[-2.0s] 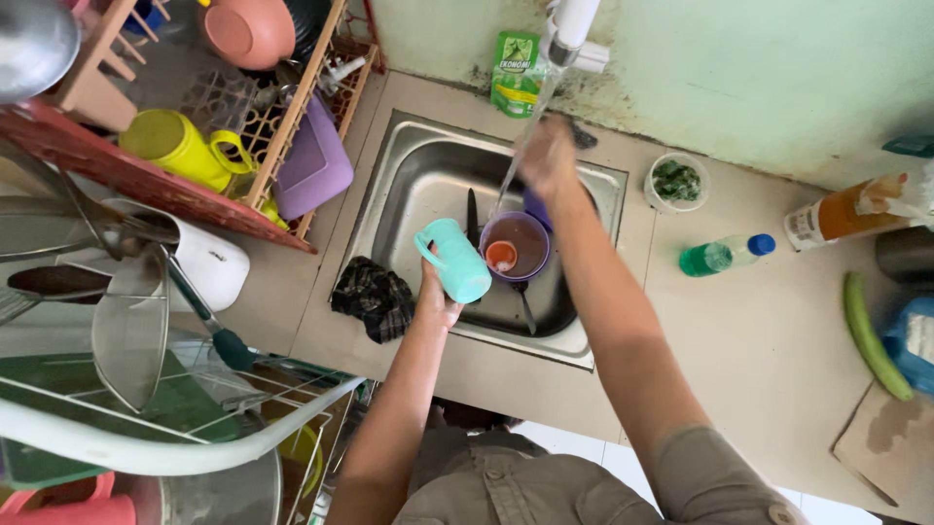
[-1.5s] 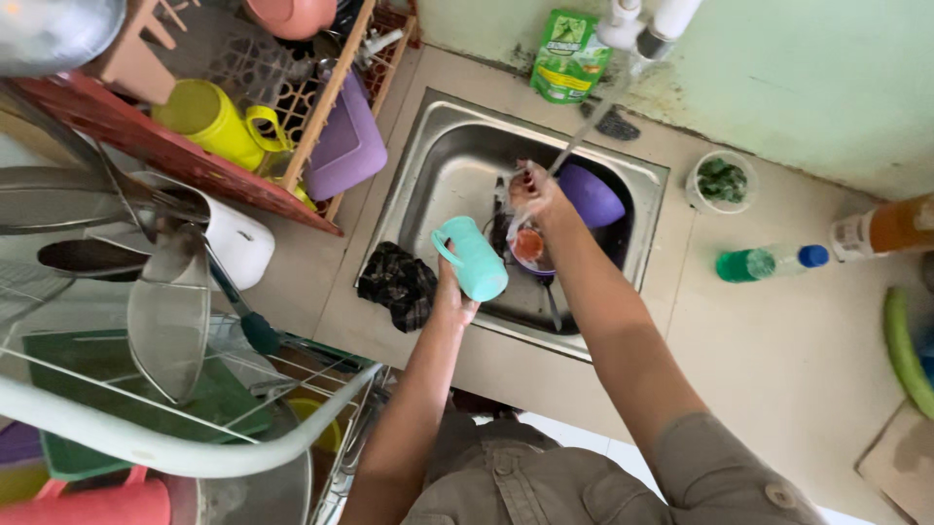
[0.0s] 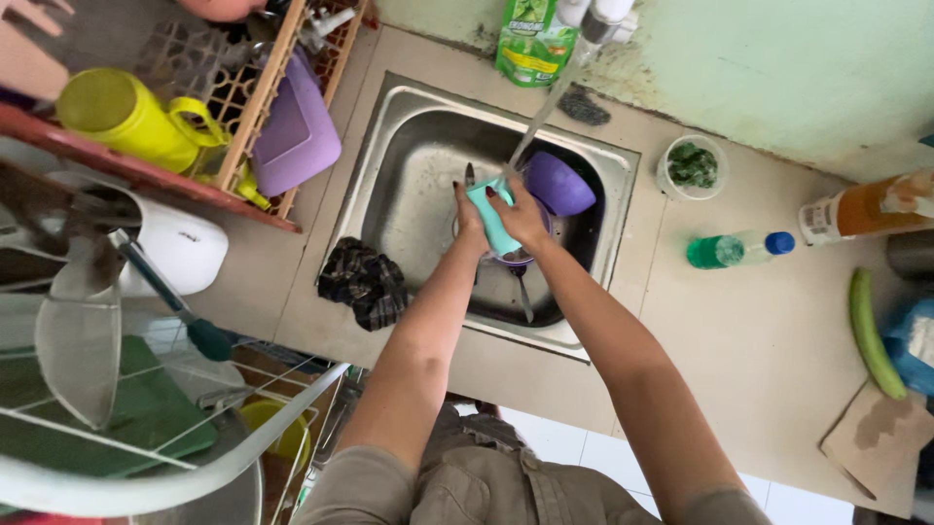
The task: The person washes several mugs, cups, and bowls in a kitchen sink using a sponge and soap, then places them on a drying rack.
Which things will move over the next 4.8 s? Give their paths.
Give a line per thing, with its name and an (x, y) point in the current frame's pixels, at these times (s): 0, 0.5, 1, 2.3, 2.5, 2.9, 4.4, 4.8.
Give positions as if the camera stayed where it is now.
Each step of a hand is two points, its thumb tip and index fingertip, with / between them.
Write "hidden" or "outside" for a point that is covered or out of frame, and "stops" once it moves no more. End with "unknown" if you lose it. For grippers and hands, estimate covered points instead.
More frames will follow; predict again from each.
mint green plastic mug: (495, 217) (506, 185) (475, 209) (472, 225) (471, 251) (503, 249) (466, 248) (485, 202)
left hand: (457, 183)/(490, 186) (482, 180)/(487, 173) (451, 199)/(465, 207) (454, 194)/(473, 202) (462, 215)/(480, 234) (498, 191)/(501, 191) (449, 217)/(471, 231) (493, 209)/(477, 205)
right hand: (491, 194)/(500, 170) (522, 153)/(516, 148) (475, 191)/(494, 185) (477, 195)/(479, 180) (470, 221)/(467, 225) (489, 231)/(487, 215) (500, 166)/(491, 176) (504, 181)/(496, 185)

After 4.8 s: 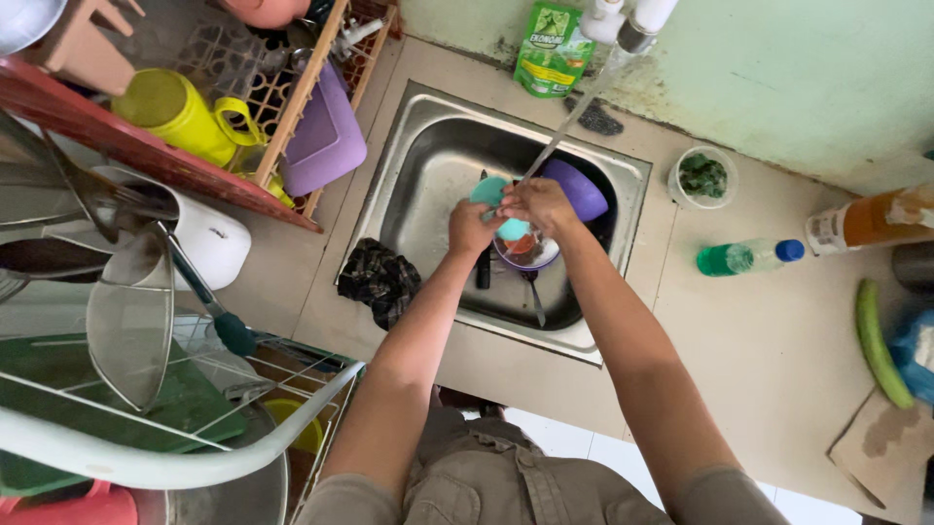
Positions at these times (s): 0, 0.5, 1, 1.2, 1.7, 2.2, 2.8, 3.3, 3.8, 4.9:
mint green plastic mug: (499, 207) (517, 200) (532, 185) (529, 200) (519, 202) (517, 238) (547, 259) (572, 260) (601, 274) (712, 330)
white tap handle: hidden (636, 43) (648, 46) (642, 39) (655, 29) hidden hidden (630, 33) (630, 33) hidden
left hand: (507, 214)/(491, 210) (538, 205)/(524, 187) (548, 201)/(532, 174) (539, 218)/(523, 195) (533, 219)/(507, 168) (524, 222)/(492, 190) (514, 228)/(516, 238) (496, 220)/(501, 215) (520, 227)/(525, 222) (641, 219)/(636, 212)
right hand: (518, 187)/(510, 191) (543, 187)/(543, 184) (640, 54)/(659, 31) (635, 42)/(650, 30) (651, 27)/(659, 18) (562, 211)/(536, 210) (556, 274)/(576, 248) (595, 267)/(606, 247) (604, 293)/(638, 262) (718, 350)/(725, 329)

